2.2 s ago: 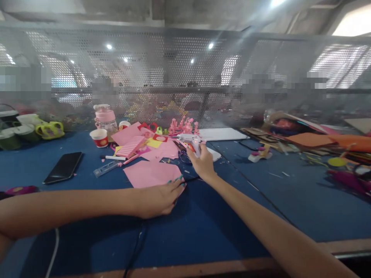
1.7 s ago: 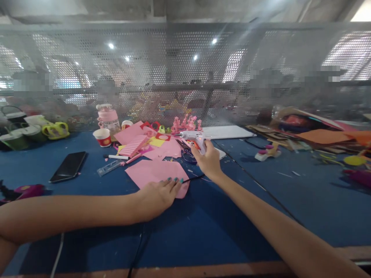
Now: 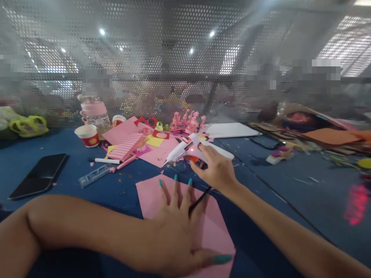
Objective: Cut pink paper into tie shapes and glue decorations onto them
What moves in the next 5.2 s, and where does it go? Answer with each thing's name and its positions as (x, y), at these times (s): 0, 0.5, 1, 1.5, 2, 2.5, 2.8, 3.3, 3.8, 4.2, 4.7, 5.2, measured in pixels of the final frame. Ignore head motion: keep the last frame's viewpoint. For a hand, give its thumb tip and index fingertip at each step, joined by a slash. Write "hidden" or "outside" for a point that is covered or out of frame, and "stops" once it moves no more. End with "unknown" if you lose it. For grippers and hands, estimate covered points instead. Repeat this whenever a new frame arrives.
white hot glue gun: (191, 147) (189, 152) (190, 152) (192, 152) (193, 147) (193, 146) (194, 146) (195, 146) (196, 144) (214, 134) (220, 133) (221, 134)
tie-shaped pink paper: (185, 222) (182, 222) (182, 222) (182, 222) (186, 227) (183, 220) (183, 220) (182, 232) (181, 239) (174, 236) (173, 236) (157, 224)
left hand: (230, 262)/(210, 196) (227, 272)/(229, 220) (227, 274)/(230, 222) (231, 275)/(233, 223) outside/(233, 238) outside/(217, 220) outside/(208, 222) (186, 272)/(209, 262) (141, 232)/(144, 219) (172, 211)/(174, 168) (173, 211)/(177, 166) (158, 193)/(167, 162)
right hand: (190, 158)/(193, 148) (191, 163)/(191, 152) (192, 164)/(191, 152) (191, 163)/(193, 152) (192, 158)/(196, 147) (192, 158)/(196, 147) (192, 158)/(197, 149) (193, 157)/(197, 149) (194, 154)/(198, 149) (209, 142)/(215, 144) (213, 139)/(222, 146) (213, 139)/(221, 142)

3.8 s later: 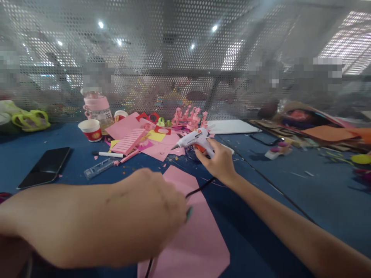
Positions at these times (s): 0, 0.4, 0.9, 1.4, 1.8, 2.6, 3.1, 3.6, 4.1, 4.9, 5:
white hot glue gun: (198, 139) (216, 129) (222, 128) (223, 128) (233, 121) (203, 138) (203, 139) (196, 145) (193, 148) stops
tie-shaped pink paper: (183, 228) (176, 224) (176, 224) (160, 214) (142, 221) (146, 218) stops
left hand: (145, 221)/(148, 210) (175, 202)/(176, 162) (176, 202)/(179, 159) (161, 184)/(169, 156) (156, 185)/(156, 174) (188, 251)/(178, 182) unknown
right hand: (196, 149)/(200, 144) (211, 136)/(216, 138) (215, 134)/(223, 141) (215, 133)/(222, 137) (223, 131)/(233, 123) (204, 148)/(208, 138) (204, 150)/(207, 139) (197, 154)/(200, 144) (196, 157)/(196, 146) stops

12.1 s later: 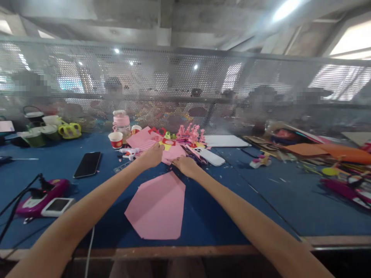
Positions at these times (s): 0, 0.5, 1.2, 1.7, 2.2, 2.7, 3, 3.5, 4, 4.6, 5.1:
left hand: (158, 157)/(161, 157) (163, 160)/(162, 160) (166, 154)/(167, 156) (168, 166)/(170, 168) (169, 168)/(172, 168) (169, 167)/(171, 166) (169, 167)/(170, 167) (168, 166)/(170, 161) (167, 164)/(175, 159) (169, 173)/(173, 170) (167, 171)/(168, 166)
right hand: (173, 163)/(172, 164) (175, 163)/(174, 164) (178, 159)/(179, 162) (182, 172)/(187, 179) (183, 172)/(187, 179) (183, 172)/(187, 179) (184, 171)/(188, 179) (183, 171)/(187, 178) (182, 171)/(185, 177) (183, 164)/(184, 172) (183, 171)/(187, 177)

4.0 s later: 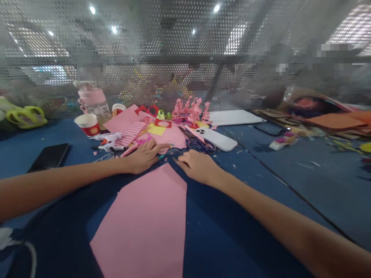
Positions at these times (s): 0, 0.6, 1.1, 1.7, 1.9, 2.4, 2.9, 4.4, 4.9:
tie-shaped pink paper: (146, 223) (146, 223) (146, 223) (146, 223) (146, 223) (146, 223) (146, 223) (147, 219) (149, 216)
left hand: (158, 154)/(169, 146) (159, 168)/(166, 162) (157, 164)/(159, 156) (162, 172)/(161, 158) (162, 172)/(162, 158) (162, 172)/(162, 158) (167, 180)/(180, 155) (170, 159)/(165, 159) (175, 157)/(165, 158)

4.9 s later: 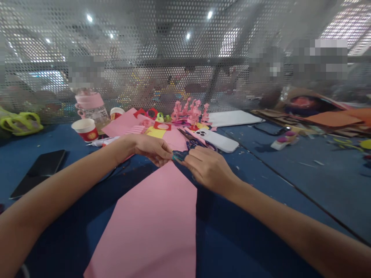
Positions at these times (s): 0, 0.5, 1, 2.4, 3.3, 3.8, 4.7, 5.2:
tie-shaped pink paper: (152, 224) (155, 217) (155, 216) (162, 212) (163, 211) (160, 220) (159, 221) (154, 205)
left hand: (177, 161)/(166, 162) (182, 161)/(168, 161) (176, 160)/(166, 158) (176, 148)/(170, 153) (178, 150)/(175, 153) (174, 157)/(168, 161) (171, 160)/(169, 162) (161, 150)/(160, 153)
right hand: (182, 162)/(186, 167) (184, 157)/(190, 167) (195, 147)/(194, 156) (184, 151)/(186, 157) (188, 147)/(189, 159) (184, 151)/(188, 165) (183, 156)/(187, 167) (176, 147)/(178, 158)

